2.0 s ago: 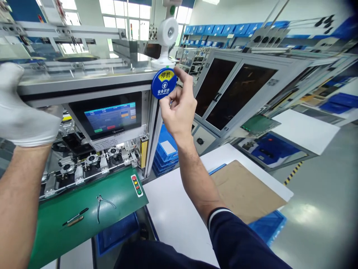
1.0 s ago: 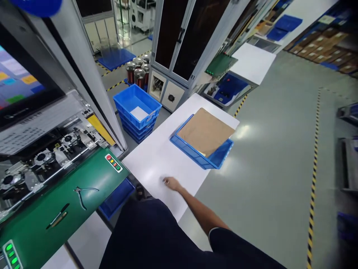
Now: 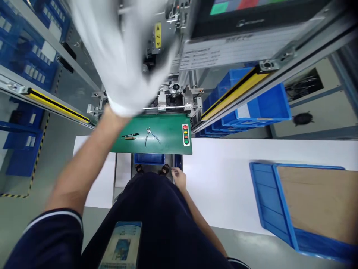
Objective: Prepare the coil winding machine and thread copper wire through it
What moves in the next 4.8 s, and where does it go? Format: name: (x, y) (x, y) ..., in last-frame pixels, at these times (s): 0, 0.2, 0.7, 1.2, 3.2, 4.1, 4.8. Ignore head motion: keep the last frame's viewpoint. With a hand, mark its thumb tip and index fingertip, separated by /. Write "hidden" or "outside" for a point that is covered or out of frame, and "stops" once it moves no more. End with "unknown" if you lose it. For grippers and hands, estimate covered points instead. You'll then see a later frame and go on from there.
small brown-handled blade tool: (130, 138) (130, 139) (129, 140) (113, 149) hidden hidden hidden
white work glove: hidden (124, 147) (98, 188) (113, 154) (109, 153) (102, 156) (98, 142)
right hand: (174, 169)/(172, 169) (149, 159)/(148, 159) (134, 140)/(137, 140) (117, 149)/(119, 148) unknown

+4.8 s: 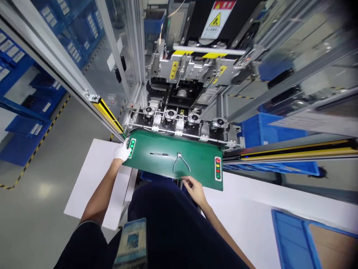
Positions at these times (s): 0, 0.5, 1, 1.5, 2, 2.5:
white work glove: (123, 151) (113, 132) (162, 161) (158, 164) (163, 171) (172, 171)
left hand: (129, 148)/(127, 139) (130, 115)/(132, 106) (169, 148)/(172, 148) (161, 150)/(169, 149) (169, 157)/(176, 154) (161, 167)/(167, 166)
right hand: (183, 179)/(180, 179) (187, 173)/(186, 174) (177, 159)/(173, 155) (179, 149)/(174, 156) (180, 152)/(169, 159) (187, 154)/(179, 160)

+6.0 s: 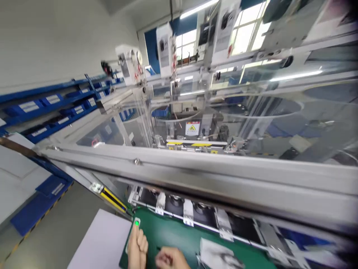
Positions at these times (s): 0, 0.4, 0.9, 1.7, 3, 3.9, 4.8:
thin copper wire: hidden (150, 232) (173, 214) (150, 169) (156, 160) stops
left hand: (136, 224)/(138, 236) (135, 211)/(137, 226) (169, 216)/(173, 215) (151, 168)/(151, 170) (155, 160)/(156, 160) stops

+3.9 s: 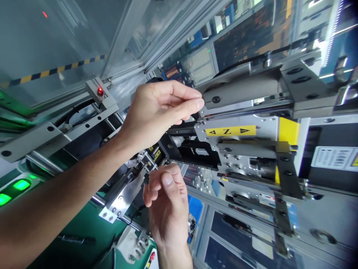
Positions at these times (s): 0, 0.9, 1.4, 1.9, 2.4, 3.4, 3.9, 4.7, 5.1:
thin copper wire: (204, 105) (210, 110) (210, 120) (202, 150) (183, 167) (154, 157) (149, 152) (147, 154) (146, 153)
left hand: (201, 102)/(199, 102) (209, 107)/(206, 109) (218, 106)/(209, 112) (218, 135)/(201, 124) (176, 197)/(148, 222) (159, 163)/(154, 168) unknown
right hand: (164, 171)/(162, 186) (187, 155)/(186, 159) (216, 132)/(210, 137) (206, 205)/(205, 210) (178, 189)/(176, 182) (152, 161)/(150, 161) (145, 154)/(145, 151) (145, 153)/(148, 157) (145, 156)/(146, 155)

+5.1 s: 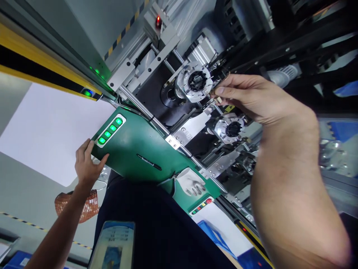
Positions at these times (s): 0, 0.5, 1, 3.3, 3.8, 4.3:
thin copper wire: (214, 90) (216, 88) (226, 83) hidden hidden hidden
left hand: (109, 152)/(95, 137) (115, 152)/(100, 131) (234, 92)/(230, 96) unknown
right hand: (212, 92)/(213, 93) (215, 89)/(220, 93) (229, 88)/(228, 91) unknown

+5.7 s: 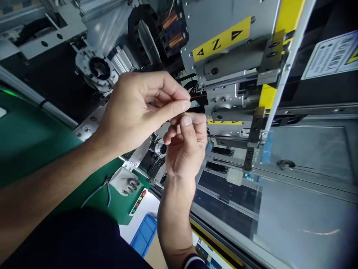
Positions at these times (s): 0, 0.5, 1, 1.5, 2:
thin copper wire: (189, 107) (195, 73) (199, 78) stops
left hand: (189, 105)/(188, 106) (199, 61)/(196, 67) (199, 72)/(197, 74) (199, 73)/(197, 76) (199, 75)/(196, 77)
right hand: (184, 114)/(181, 122) (177, 116)/(173, 125) (175, 114)/(172, 123) (177, 111)/(174, 120) (175, 109)/(172, 120)

